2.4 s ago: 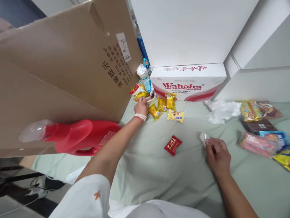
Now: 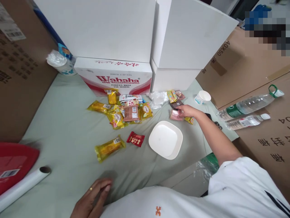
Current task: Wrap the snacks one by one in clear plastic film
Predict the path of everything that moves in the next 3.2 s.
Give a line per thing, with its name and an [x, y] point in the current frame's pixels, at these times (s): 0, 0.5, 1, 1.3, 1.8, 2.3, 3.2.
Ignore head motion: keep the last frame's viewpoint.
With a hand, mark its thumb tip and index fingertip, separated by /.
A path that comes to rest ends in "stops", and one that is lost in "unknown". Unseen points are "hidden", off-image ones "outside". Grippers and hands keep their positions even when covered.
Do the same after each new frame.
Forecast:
pink snack packet: [177, 114] [181, 117] [159, 146] stops
yellow and black snack packet: [189, 120] [189, 120] [189, 120] [189, 120] [194, 121] [157, 134] [164, 135]
blue snack packet: [183, 110] [183, 110] [183, 110] [183, 110] [183, 110] [183, 110] [180, 125]
left hand: [109, 189]/[113, 182] [100, 190]/[103, 185] [161, 152]/[164, 146] [160, 151]/[163, 146] [160, 151]/[163, 147] [160, 160]/[163, 150] [158, 159]/[163, 152]
right hand: [180, 116]/[177, 112] [181, 121]/[183, 119] [164, 141]/[163, 136] [196, 113]/[196, 117] [191, 117]/[192, 115] [160, 133]/[157, 129] [181, 122]/[180, 122]

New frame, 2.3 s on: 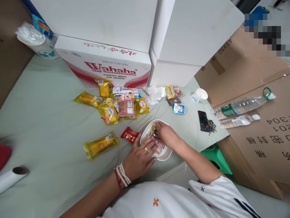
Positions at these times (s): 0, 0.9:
yellow and black snack packet: [154, 131] [161, 132]
blue snack packet: [179, 109] [178, 123]
right hand: [157, 130]/[154, 125] [180, 120]/[178, 119]

